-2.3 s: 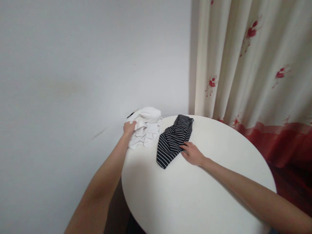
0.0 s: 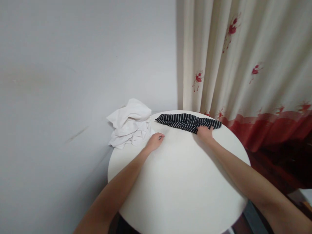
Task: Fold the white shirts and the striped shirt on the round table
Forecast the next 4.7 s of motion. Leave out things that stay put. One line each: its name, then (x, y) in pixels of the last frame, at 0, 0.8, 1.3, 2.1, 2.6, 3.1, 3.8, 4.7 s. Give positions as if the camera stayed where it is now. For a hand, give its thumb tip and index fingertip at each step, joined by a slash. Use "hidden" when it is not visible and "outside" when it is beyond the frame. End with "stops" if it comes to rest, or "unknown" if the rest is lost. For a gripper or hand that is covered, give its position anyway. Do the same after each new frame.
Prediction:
black shirt with white stripes: (188, 122) (187, 120) (186, 122) (183, 121) (183, 119) (183, 111) (181, 127) (194, 139)
left hand: (162, 137)/(165, 137) (166, 122)/(167, 120) (178, 119)/(177, 115) (175, 120)/(176, 118) (169, 113)/(169, 113) (167, 116)/(170, 113) (179, 135)/(176, 128) (176, 145)/(176, 132)
right hand: (199, 131)/(197, 131) (200, 115)/(198, 115) (193, 120)/(191, 116) (193, 123)/(189, 118) (197, 116)/(195, 115) (198, 107)/(196, 109) (202, 126)/(190, 120) (225, 167)/(219, 166)

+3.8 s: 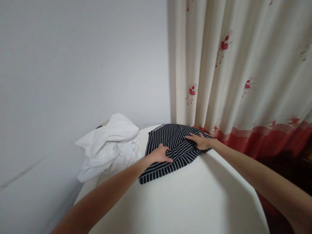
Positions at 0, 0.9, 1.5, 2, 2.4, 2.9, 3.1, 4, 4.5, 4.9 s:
black shirt with white stripes: (175, 149) (191, 172) (184, 173) (189, 179) (191, 177) (191, 194) (192, 204) (187, 185) (184, 187) (182, 200)
left hand: (172, 162)/(169, 150) (167, 184)/(168, 162) (152, 160)/(154, 161) (121, 167)/(123, 160) (170, 193)/(169, 185) outside (163, 169)/(167, 166) (157, 142)/(156, 137) (142, 179)/(154, 170) (123, 205)/(141, 189)
right hand: (198, 148)/(185, 139) (235, 225)/(226, 219) (194, 171)/(192, 168) (244, 150)/(245, 151) (283, 171)/(283, 169) outside/(211, 213) outside (192, 168)/(190, 157) (184, 170)/(183, 158) (179, 193)/(177, 173)

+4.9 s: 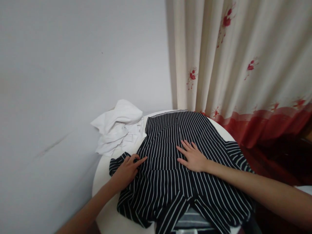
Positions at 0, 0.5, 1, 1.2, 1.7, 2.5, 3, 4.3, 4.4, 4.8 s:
black shirt with white stripes: (180, 166) (180, 176) (182, 176) (182, 171) (182, 168) (182, 168) (182, 168) (187, 164) stops
left hand: (133, 168)/(147, 157) (105, 171)/(109, 166) (123, 152)/(124, 146) (141, 141)/(146, 135) (135, 138)/(137, 139) (161, 126)/(158, 123) (158, 121)/(156, 119) (90, 184)/(96, 179) (88, 189)/(93, 183) (97, 206)/(111, 196)
right hand: (177, 159)/(176, 146) (178, 163)/(178, 149) (181, 153)/(181, 142) (180, 151)/(181, 142) (180, 153)/(181, 144) (192, 128)/(193, 124) (191, 125)/(193, 121) (149, 179)/(147, 170) (144, 192)/(141, 181) outside/(120, 221)

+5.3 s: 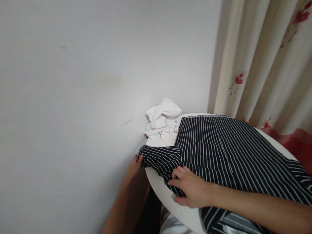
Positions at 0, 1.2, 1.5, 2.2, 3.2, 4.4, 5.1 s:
left hand: (142, 154)/(140, 154) (183, 140)/(186, 142) (182, 159)/(189, 154) (186, 174)/(190, 158) (196, 169)/(198, 154) (181, 181)/(187, 163) (197, 151)/(199, 145)
right hand: (174, 200)/(168, 185) (211, 150)/(211, 145) unknown

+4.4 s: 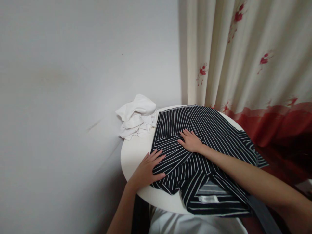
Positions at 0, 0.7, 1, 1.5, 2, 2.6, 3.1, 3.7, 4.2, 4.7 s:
left hand: (163, 174)/(166, 156) (174, 142)/(176, 136) (177, 143)/(176, 136) (175, 139)/(178, 134) (176, 140)/(178, 134) (177, 144)/(178, 137) (176, 141)/(176, 136) (180, 146)/(181, 139) stops

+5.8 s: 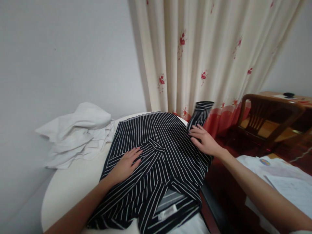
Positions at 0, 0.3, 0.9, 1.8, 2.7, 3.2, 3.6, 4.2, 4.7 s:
left hand: (140, 160)/(143, 152) (139, 160)/(142, 151) (152, 149)/(150, 143) (160, 144)/(161, 135) (165, 152)/(165, 142) (155, 142)/(155, 133) (153, 159)/(157, 147) (148, 226)/(157, 196) outside/(159, 204)
right hand: (193, 139)/(188, 137) (189, 153)/(184, 152) (201, 153)/(200, 152) (198, 141)/(194, 137) (192, 128)/(194, 125) (181, 139)/(182, 131) (171, 149)/(168, 139) (205, 195)/(197, 176) (197, 196)/(189, 190)

